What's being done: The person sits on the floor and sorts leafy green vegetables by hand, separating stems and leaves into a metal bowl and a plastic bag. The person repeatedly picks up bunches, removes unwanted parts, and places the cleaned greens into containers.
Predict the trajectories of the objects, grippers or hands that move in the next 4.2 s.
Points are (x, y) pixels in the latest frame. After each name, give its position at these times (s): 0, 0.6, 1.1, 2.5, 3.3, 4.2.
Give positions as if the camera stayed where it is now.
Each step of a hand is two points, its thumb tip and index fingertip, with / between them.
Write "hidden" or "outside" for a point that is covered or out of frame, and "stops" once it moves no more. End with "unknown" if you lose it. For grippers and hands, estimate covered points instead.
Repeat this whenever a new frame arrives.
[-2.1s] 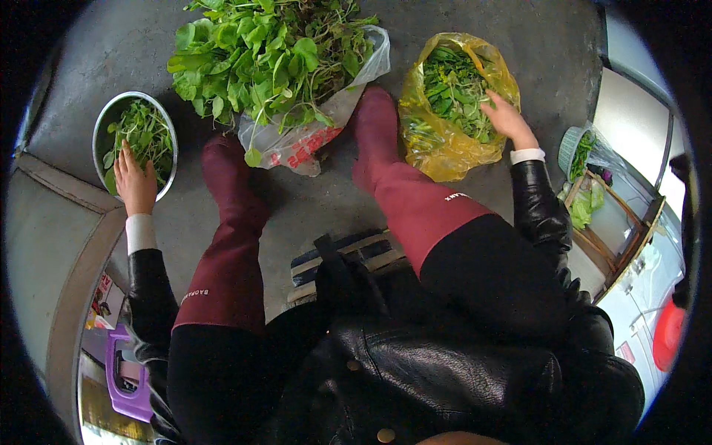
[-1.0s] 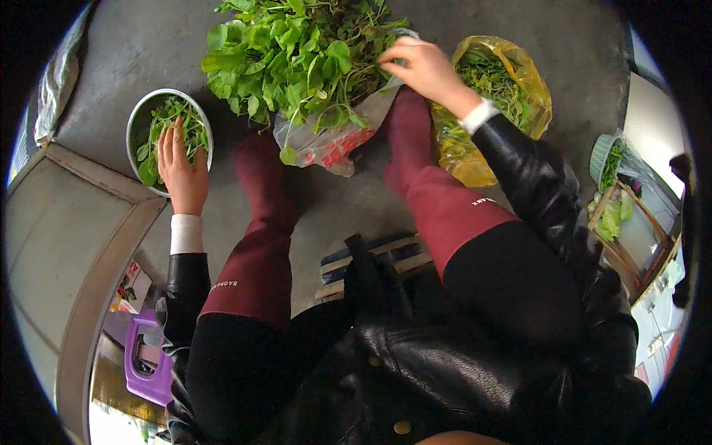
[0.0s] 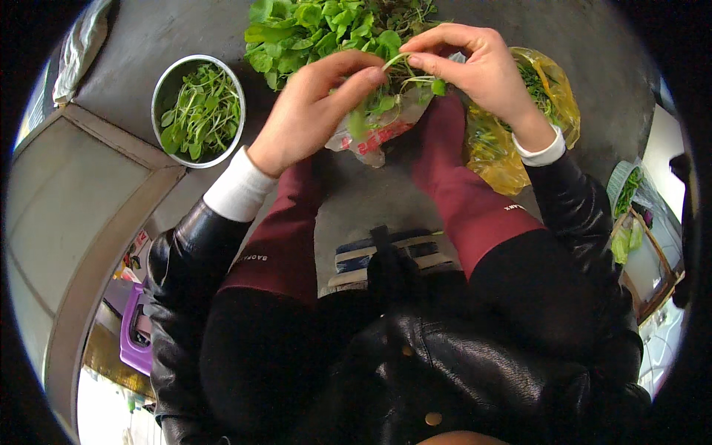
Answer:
leafy green sprig: (403, 73) (413, 91) (378, 95) (512, 58) hidden hidden
thin stem with a round leaf: (321, 126) (321, 126) (321, 126) (321, 126) (348, 104) (285, 112)
left hand: (369, 74)/(379, 71) (313, 53)/(321, 65) (356, 85)/(364, 86) (237, 85)/(233, 80) (335, 118)/(336, 117) (258, 97)/(259, 89)
right hand: (415, 60)/(406, 53) (412, 60)/(397, 62) (393, 75)/(378, 69) (520, 76)/(514, 67) (403, 102)/(387, 73) (469, 73)/(471, 68)

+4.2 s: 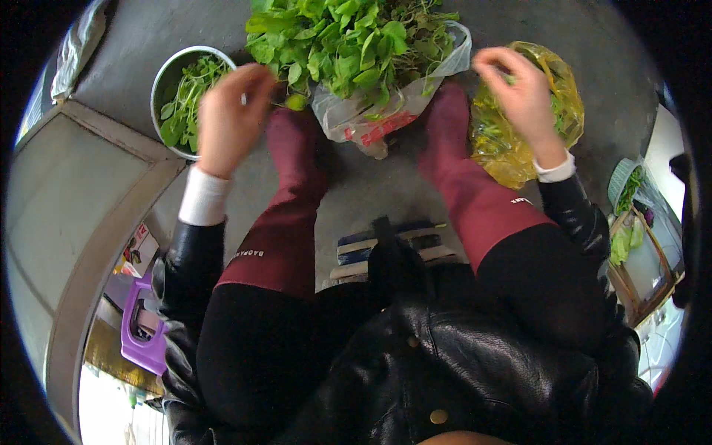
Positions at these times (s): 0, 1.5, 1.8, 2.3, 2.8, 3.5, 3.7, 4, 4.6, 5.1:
leafy green sprig with root: hidden hidden hidden hidden hidden hidden hidden hidden (373, 97) (324, 85)
left hand: (260, 87)/(261, 79) (296, 109)/(304, 82) (295, 109)/(303, 82) (297, 116)/(306, 91) (307, 120)/(318, 95) (336, 102)/(351, 86) (333, 102)/(349, 85) (341, 96)/(364, 78) (373, 86)/(368, 91) (314, 88)/(314, 95)
right hand: (477, 66)/(478, 61) (517, 77)/(507, 70) (555, 131)/(559, 128) (456, 49)/(452, 42) (413, 61)/(409, 45) (409, 68)/(404, 50) (405, 61)/(403, 50) (404, 67)/(401, 56) (403, 75)/(399, 66) (448, 50)/(442, 40)

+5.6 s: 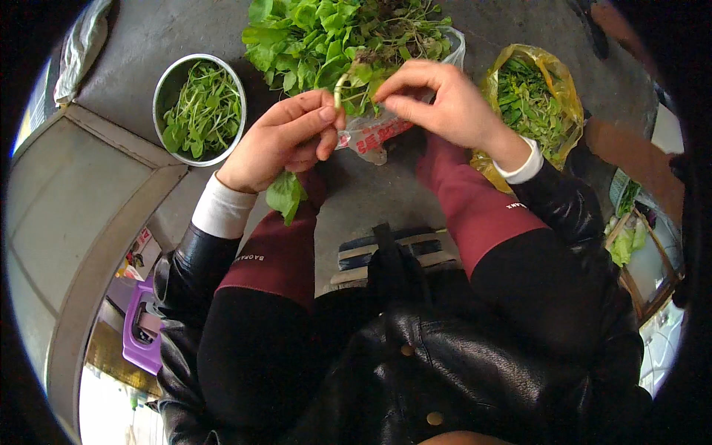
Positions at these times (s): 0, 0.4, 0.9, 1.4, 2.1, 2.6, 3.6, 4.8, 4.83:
leafy green sprig with root: (338, 98) (369, 93) (411, 57) (382, 67) (370, 94) (355, 105) (362, 104) (436, 97) (447, 91)
left hand: (333, 108)/(338, 129) (359, 110)/(367, 122) (210, 90)/(210, 80) (342, 81)/(355, 60) (344, 103)/(360, 108) (336, 109)/(352, 113) (339, 102)/(359, 103) (299, 88)/(309, 94) (277, 83)/(287, 86)
right hand: (392, 97)/(377, 81) (370, 97)/(359, 97) (423, 72)/(413, 79) (444, 38)/(443, 64) (497, 53)/(486, 63) (550, 121)/(553, 113) (395, 88)/(386, 83) (432, 54)/(420, 57) (452, 50)/(439, 51)

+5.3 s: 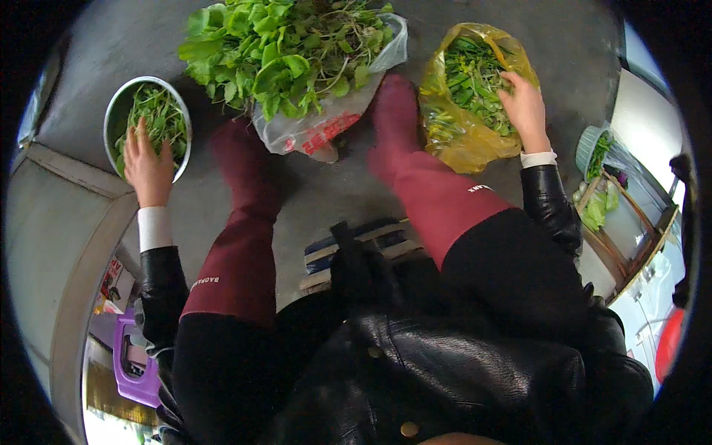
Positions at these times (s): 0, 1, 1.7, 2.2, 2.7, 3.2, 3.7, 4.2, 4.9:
leafy green sprig: hidden hidden hidden hidden (309, 82) (308, 95) (453, 60) (489, 73) hidden
left hand: (165, 137)/(146, 113) (329, 109)/(337, 111) (140, 136)/(133, 126) (201, 101)/(200, 73) (236, 86)/(239, 60) (293, 104)/(290, 100) (161, 119)/(159, 112) (158, 127)/(148, 105) (166, 121)/(165, 104)
right hand: (502, 88)/(503, 79) (339, 78)/(328, 84) (487, 95)/(494, 76) (330, 60)/(331, 51) (326, 72)/(325, 63) (314, 102)/(306, 90) (457, 38)/(446, 36) (494, 56)/(485, 53) (412, 56)/(411, 49)

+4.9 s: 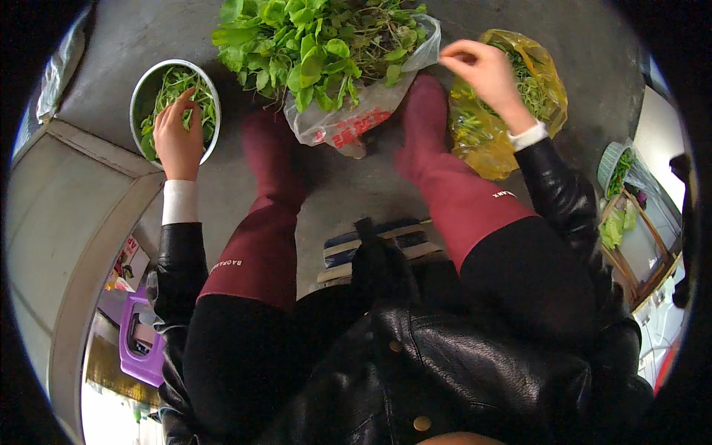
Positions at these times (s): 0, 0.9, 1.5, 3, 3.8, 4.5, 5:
long-stemmed green sprig: hidden (357, 106) (393, 113) (391, 106) (417, 78) hidden hidden
left hand: (194, 105)/(193, 88) (300, 90)/(315, 67) (313, 94)/(331, 74) (306, 72)/(325, 49) (248, 75)/(259, 57) (180, 113)/(164, 90) (189, 116)/(179, 91)
right hand: (445, 59)/(443, 52) (374, 84)/(368, 84) (402, 106)/(386, 106) (404, 71)/(385, 77) (446, 56)/(421, 56) (536, 95)/(539, 96) (536, 48)/(537, 43)

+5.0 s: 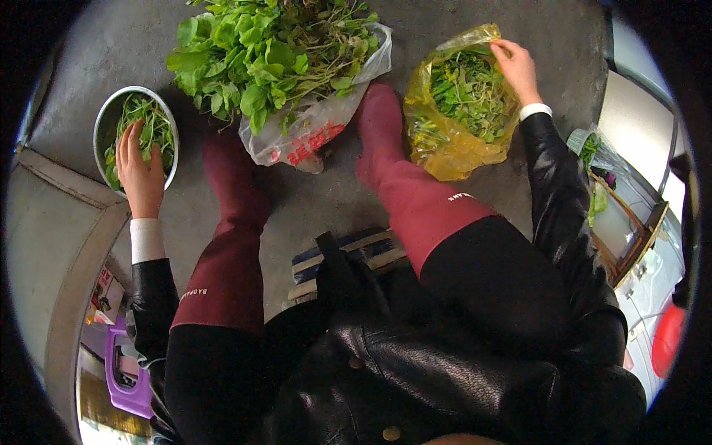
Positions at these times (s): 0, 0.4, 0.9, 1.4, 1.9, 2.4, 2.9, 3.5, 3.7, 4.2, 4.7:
small bunch of pale-stemmed greens: hidden hidden hidden (326, 79) (310, 85) (310, 126) (318, 139) (317, 156) (325, 171) (322, 156) (323, 140)
left hand: (153, 141)/(142, 116) (157, 137)/(145, 113) (164, 135)/(155, 106) (181, 133)/(177, 101) (261, 100)/(269, 68) (307, 126)/(311, 115) (281, 115)/(304, 120) (302, 142)/(308, 147) (301, 153)/(313, 155) (276, 126)/(292, 132) (220, 98)/(234, 95)
right hand: (495, 47)/(495, 42) (519, 51)/(515, 46) (375, 70)/(373, 63) (336, 78)/(335, 69) (330, 81)/(321, 79) (317, 107)/(309, 106) (320, 105)/(316, 113) (316, 127)/(321, 134) (318, 149)/(331, 157) (330, 132)/(343, 134) (328, 119)/(339, 128)

